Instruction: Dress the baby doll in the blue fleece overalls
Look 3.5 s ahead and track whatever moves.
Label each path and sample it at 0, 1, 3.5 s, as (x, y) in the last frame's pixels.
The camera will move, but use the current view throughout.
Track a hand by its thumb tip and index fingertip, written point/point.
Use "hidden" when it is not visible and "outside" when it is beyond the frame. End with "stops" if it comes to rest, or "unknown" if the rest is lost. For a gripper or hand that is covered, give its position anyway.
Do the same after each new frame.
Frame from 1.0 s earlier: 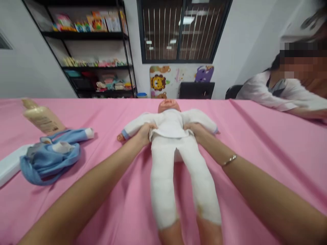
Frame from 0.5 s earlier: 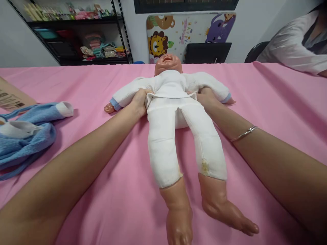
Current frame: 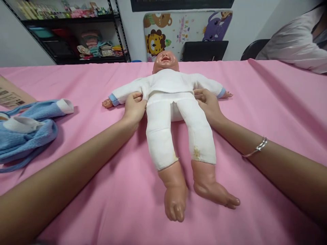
right hand: (190, 98)/(192, 94) (197, 96)/(197, 96) (194, 102)/(190, 98)

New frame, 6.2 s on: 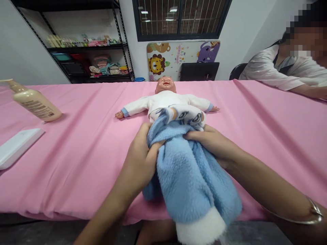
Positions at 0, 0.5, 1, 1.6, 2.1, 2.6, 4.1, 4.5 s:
baby doll in white top: (168, 105) (168, 105) (166, 112) (164, 116) (162, 115) (162, 115) (169, 112) (168, 112)
blue fleece overalls: (189, 170) (184, 139) (169, 136) (165, 134) (169, 126) (170, 116) (169, 147) (171, 142)
left hand: (161, 137)/(163, 134) (168, 111)/(166, 111) (154, 105)/(150, 111) (147, 111)/(139, 111) (161, 120)/(162, 113) (159, 120)/(157, 115) (183, 132)/(179, 134) (188, 117)/(183, 116)

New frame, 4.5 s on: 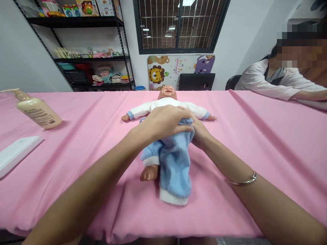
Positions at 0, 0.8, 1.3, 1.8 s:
blue fleece overalls: (171, 151) (172, 142) (171, 141) (173, 128)
left hand: (188, 127)/(182, 126) (175, 120)/(174, 119) (198, 144)/(198, 138) (215, 157)/(233, 160)
right hand: (177, 115)/(175, 109) (183, 119)/(182, 118) unknown

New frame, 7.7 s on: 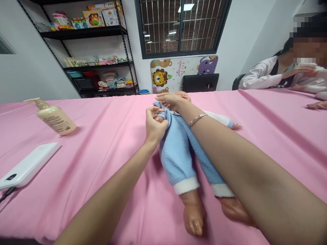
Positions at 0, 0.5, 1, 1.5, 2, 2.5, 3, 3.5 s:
blue fleece overalls: (181, 140) (182, 140) (181, 139) (185, 142) (186, 148) (192, 153) (191, 153) (190, 151)
left hand: (165, 121)/(157, 110) (136, 120)/(130, 119) (134, 121)/(130, 115) (164, 126)/(167, 125) (158, 133)/(159, 134) (202, 121)/(208, 124) (205, 112)/(206, 111) (205, 111)/(207, 111)
right hand: (156, 99)/(156, 98) (163, 104)/(169, 106) (194, 116)/(196, 119) (199, 118)/(194, 118) (202, 120)/(201, 120) (211, 113)/(210, 117) (218, 119)/(224, 115) (240, 90)/(226, 93)

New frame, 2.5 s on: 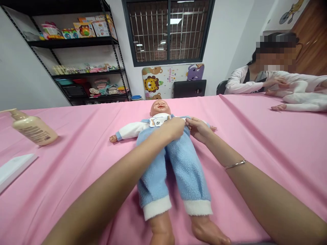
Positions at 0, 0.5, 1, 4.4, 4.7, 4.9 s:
left hand: (178, 126)/(185, 129) (182, 118)/(183, 117) (182, 118)/(184, 117) (140, 122)/(135, 126) (145, 127)/(142, 130) (148, 124)/(150, 125)
right hand: (186, 119)/(187, 123) (195, 124)/(202, 119) (207, 99)/(199, 100) unknown

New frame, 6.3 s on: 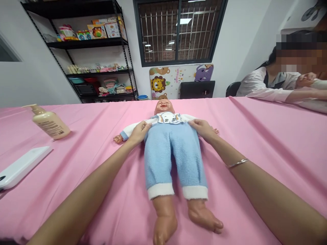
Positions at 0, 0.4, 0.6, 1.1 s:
right hand: (186, 122)/(193, 128) (161, 195)/(165, 185) (152, 205)/(160, 207) (177, 227)/(191, 221)

